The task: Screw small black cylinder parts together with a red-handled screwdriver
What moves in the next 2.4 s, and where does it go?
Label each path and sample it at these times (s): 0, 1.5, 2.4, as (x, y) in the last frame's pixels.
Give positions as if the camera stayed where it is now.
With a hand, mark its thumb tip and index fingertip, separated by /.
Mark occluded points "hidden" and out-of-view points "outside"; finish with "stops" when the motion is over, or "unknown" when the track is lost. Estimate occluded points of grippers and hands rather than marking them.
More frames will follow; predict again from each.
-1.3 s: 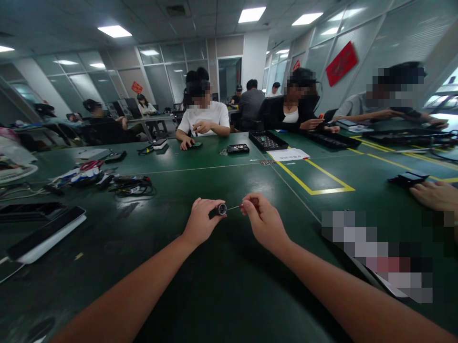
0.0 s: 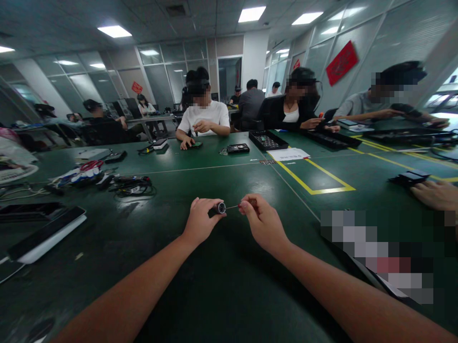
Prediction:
red-handled screwdriver: (240, 206) (248, 201) (248, 201)
left hand: (224, 214)/(224, 204) (226, 217)/(224, 204) (222, 216)/(223, 213)
right hand: (243, 202)/(241, 204) (254, 195)/(251, 199) (242, 204)/(239, 198)

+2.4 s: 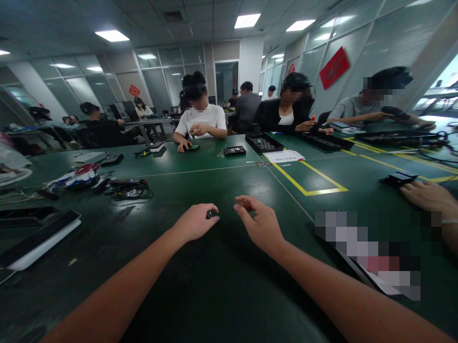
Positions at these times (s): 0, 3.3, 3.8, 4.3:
small black cylinder with silver ring: (212, 213) hidden hidden (43, 240)

